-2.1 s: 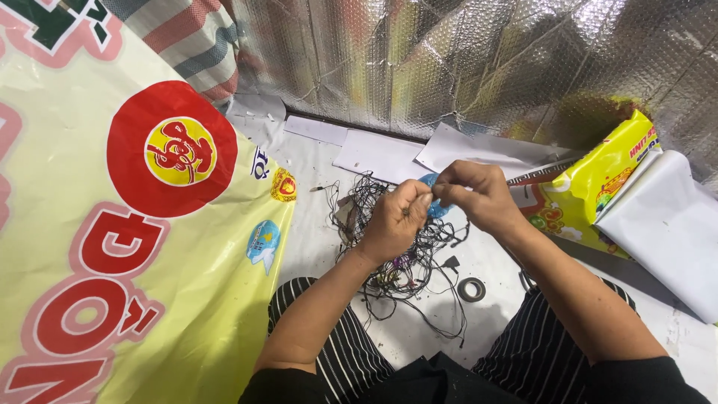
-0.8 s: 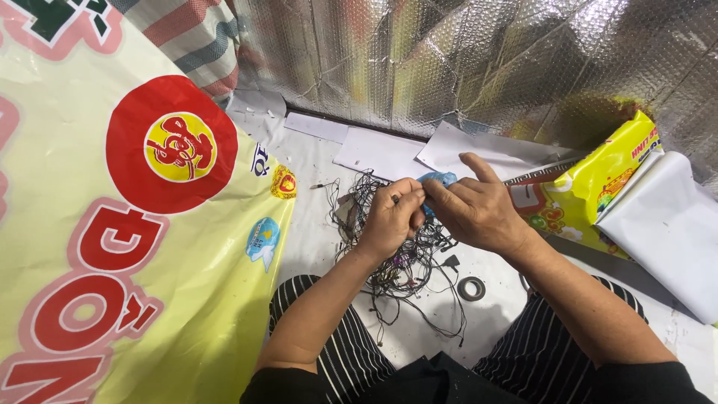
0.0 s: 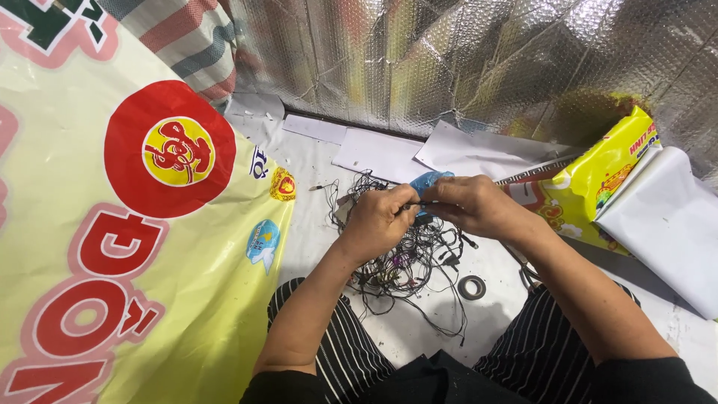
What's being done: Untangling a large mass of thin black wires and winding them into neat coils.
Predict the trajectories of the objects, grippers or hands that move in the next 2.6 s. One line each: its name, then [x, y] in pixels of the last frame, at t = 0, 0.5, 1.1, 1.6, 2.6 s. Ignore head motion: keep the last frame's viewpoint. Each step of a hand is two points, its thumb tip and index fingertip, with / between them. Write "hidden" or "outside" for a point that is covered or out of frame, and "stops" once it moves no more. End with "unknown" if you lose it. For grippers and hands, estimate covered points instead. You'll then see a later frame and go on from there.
black string-light wire: [420, 203] [421, 199] [424, 171] [425, 175] [484, 151]
left hand: [414, 207]/[419, 209] [412, 203]/[417, 207] [400, 192]/[408, 167] [394, 169]/[402, 155] [427, 203]/[448, 197]
right hand: [430, 209]/[419, 200] [424, 205]/[425, 213] [456, 157]/[442, 164] [460, 162]/[456, 157] [553, 93]/[555, 111]

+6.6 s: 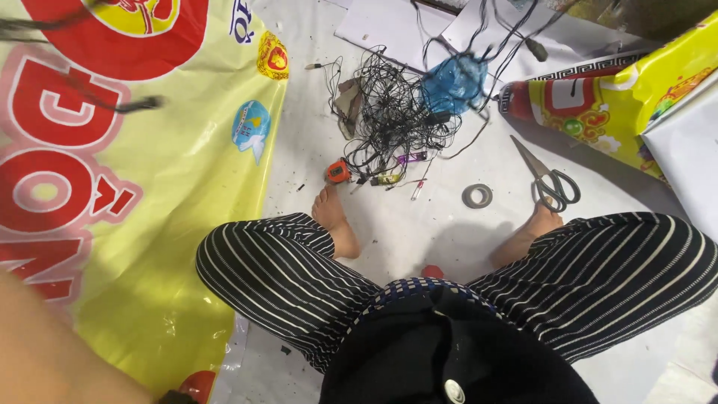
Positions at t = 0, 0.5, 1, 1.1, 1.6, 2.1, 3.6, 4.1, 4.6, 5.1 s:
black string-light wire: hidden [308, 89] [328, 50] [327, 54] [330, 58] [345, 56] [317, 90] [375, 4] [333, 61] [404, 19]

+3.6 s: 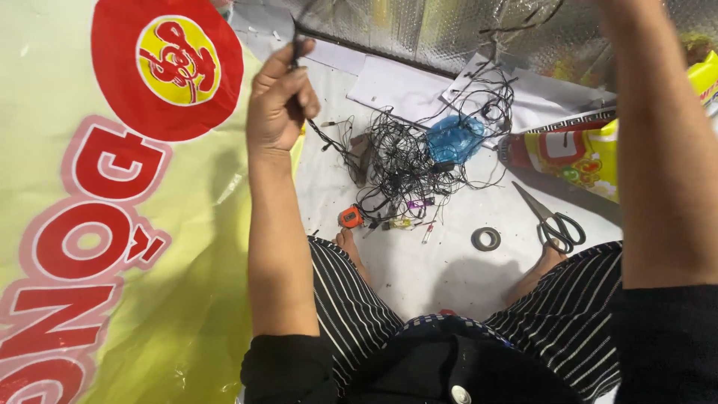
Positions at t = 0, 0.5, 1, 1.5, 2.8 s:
black string-light wire: [325, 135] [372, 67] [338, 111] [396, 77] [348, 106]
left hand: [305, 74]/[307, 45] [364, 107]/[363, 100] [275, 61]/[287, 60] [264, 46]/[286, 25] [211, 59]/[220, 49]

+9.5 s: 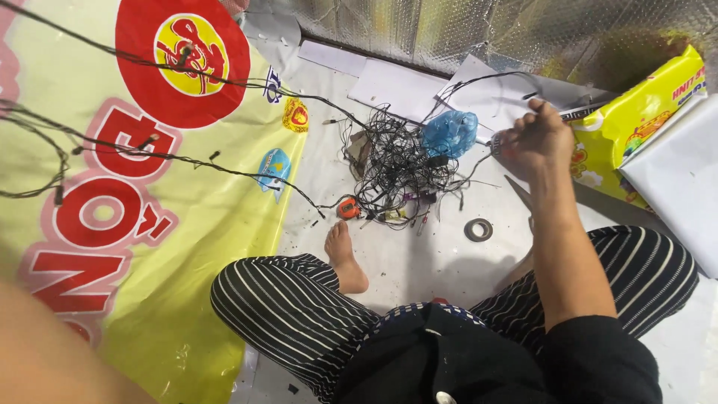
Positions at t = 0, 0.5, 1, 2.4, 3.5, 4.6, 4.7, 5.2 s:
black string-light wire: [269, 135] [290, 155] [504, 85] [418, 84] [478, 73] [448, 99] [422, 152] [382, 219]
right hand: [548, 100]/[537, 100] [677, 25]/[659, 31] [660, 30]/[643, 33] [488, 10]/[466, 22] [578, 26]/[574, 31] [532, 59]/[542, 35] [538, 45]/[546, 32] [420, 230]/[430, 219]

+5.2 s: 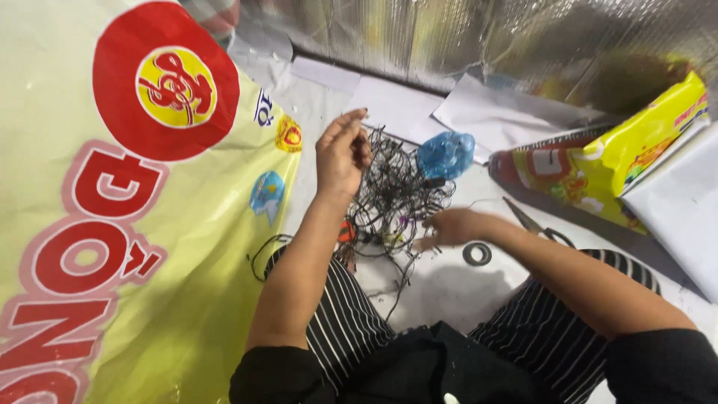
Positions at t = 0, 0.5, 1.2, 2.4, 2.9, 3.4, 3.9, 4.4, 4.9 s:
black string-light wire: [381, 236] [376, 245] [354, 222] [370, 124] [397, 106] [398, 105] [400, 102] [396, 112] [397, 133]
left hand: [357, 121]/[363, 113] [296, 115]/[301, 103] [338, 158]/[338, 159] [316, 88]/[348, 73] [315, 100]/[332, 71] [303, 105]/[322, 74] [337, 109]/[355, 111] [353, 118]/[360, 117] [367, 128]/[373, 127]
right hand: [420, 244]/[429, 231] [396, 261]/[391, 248] [366, 188]/[361, 192] [413, 188]/[404, 185] [475, 125]/[465, 125] [482, 127]/[474, 119] [462, 134]/[456, 130] [451, 138]/[431, 138] [436, 164]/[423, 156]

